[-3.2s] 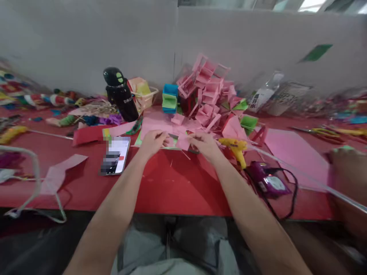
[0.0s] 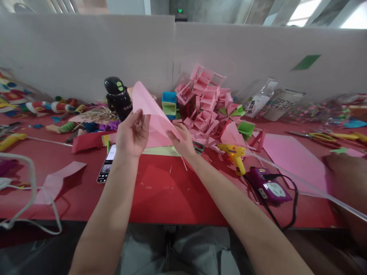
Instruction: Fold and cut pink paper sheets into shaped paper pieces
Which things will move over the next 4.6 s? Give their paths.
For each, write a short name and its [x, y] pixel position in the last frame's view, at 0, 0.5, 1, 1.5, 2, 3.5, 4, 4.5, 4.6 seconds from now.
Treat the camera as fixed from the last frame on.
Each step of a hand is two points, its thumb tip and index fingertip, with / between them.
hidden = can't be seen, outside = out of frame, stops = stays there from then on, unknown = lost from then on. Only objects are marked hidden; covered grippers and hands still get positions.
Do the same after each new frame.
pink paper sheet: [154, 118] [174, 126] [182, 133] [167, 144] [183, 149] [185, 153] stops
left hand: [139, 113]/[139, 111] [144, 124]/[146, 115] [153, 130]/[153, 127] [159, 129]/[159, 128] [175, 137]/[173, 125] [171, 131]/[170, 139] [165, 129]/[165, 127] stops
right hand: [169, 132]/[165, 125] [211, 122]/[199, 119] [204, 131]/[205, 127] [179, 158]/[165, 146] [187, 138]/[188, 130] [190, 145]/[192, 141] stops

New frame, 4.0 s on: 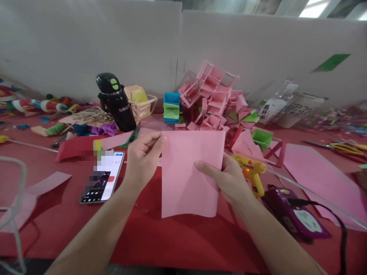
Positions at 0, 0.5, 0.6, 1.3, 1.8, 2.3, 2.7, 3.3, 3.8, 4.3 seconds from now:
pink paper sheet: [191, 173] [190, 174] [190, 174] [182, 177] [181, 177] [181, 180] [181, 182] [180, 182] [181, 176] [179, 172]
left hand: [167, 139]/[167, 136] [165, 139]/[167, 136] [166, 139]/[167, 136] [163, 142]/[164, 140] [164, 143]/[164, 142] [167, 145]/[166, 144] [169, 145]/[167, 145] [167, 144]/[166, 144] [162, 141]/[162, 141] [160, 140]/[160, 139]
right hand: [197, 163]/[199, 153] [197, 163]/[198, 154] [197, 163]/[198, 155] [202, 153]/[204, 157] [203, 149]/[206, 153] [207, 145]/[206, 152] [213, 143]/[208, 150] [210, 144]/[204, 149] [202, 149]/[204, 159] [200, 151]/[201, 159]

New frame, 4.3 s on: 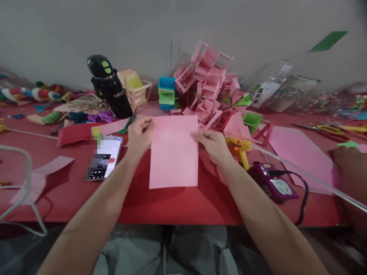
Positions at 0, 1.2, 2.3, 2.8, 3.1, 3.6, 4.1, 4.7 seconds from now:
pink paper sheet: [174, 151] [175, 143] [167, 134] [163, 129] [161, 129] [174, 129] [168, 165] [162, 162]
left hand: [156, 123]/[156, 122] [150, 119]/[150, 117] [139, 114]/[138, 114] [132, 112]/[132, 111] [130, 111]/[130, 112] [143, 125]/[141, 122] [175, 145]/[179, 148] [168, 140]/[171, 145]
right hand: [193, 132]/[194, 139] [191, 134]/[191, 136] [187, 137]/[189, 137] [187, 137]/[188, 139] [187, 139]/[190, 143] [203, 129]/[202, 130] [188, 145]/[189, 149] [189, 149]/[189, 152]

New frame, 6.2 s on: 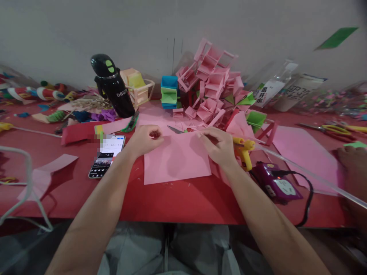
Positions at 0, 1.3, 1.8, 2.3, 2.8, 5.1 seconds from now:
pink paper sheet: [177, 157] [188, 168] [182, 160] [179, 174] [162, 160] [168, 156]
left hand: [161, 139]/[160, 140] [161, 129]/[159, 133] [168, 136]/[168, 143] [175, 143]/[177, 149] [154, 132]/[156, 136] [132, 107]/[145, 117]
right hand: [200, 135]/[198, 138] [204, 138]/[203, 135] [206, 137]/[203, 138] [187, 151]/[185, 155] [196, 145]/[196, 150] [197, 133]/[194, 138]

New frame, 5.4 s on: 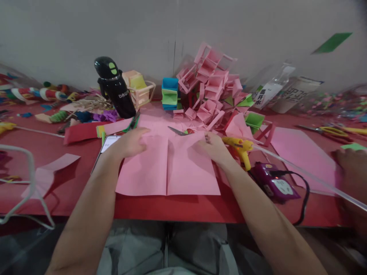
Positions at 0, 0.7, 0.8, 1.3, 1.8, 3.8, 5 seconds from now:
pink paper sheet: [168, 164] [170, 158] [170, 157] [170, 158] [170, 156] [168, 138] [169, 134]
left hand: [146, 146]/[151, 131] [168, 139]/[172, 131] [169, 141]/[172, 133] [169, 139]/[171, 133] [166, 139]/[167, 130] [162, 139]/[163, 131] [161, 139]/[160, 131]
right hand: [198, 144]/[197, 140] [201, 135]/[208, 143] [202, 136]/[209, 143] [202, 144]/[208, 148] [197, 143]/[206, 150] unknown

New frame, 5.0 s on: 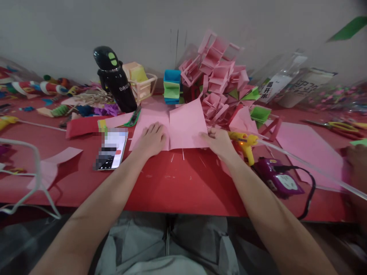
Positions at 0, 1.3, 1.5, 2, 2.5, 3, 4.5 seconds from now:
pink paper sheet: [171, 128] [190, 118] [183, 124] [185, 143] [175, 147] [188, 126] [184, 141]
left hand: [163, 134]/[162, 126] [162, 130]/[164, 124] [167, 121]/[171, 123] [178, 134]/[176, 125] [174, 130]/[172, 124] [167, 115]/[170, 120] [179, 128]/[172, 118]
right hand: [195, 134]/[199, 136] [198, 133]/[202, 132] [195, 140]/[193, 136] [195, 137]/[191, 130] [173, 175]/[170, 134] [193, 133]/[188, 130] [192, 130]/[191, 132]

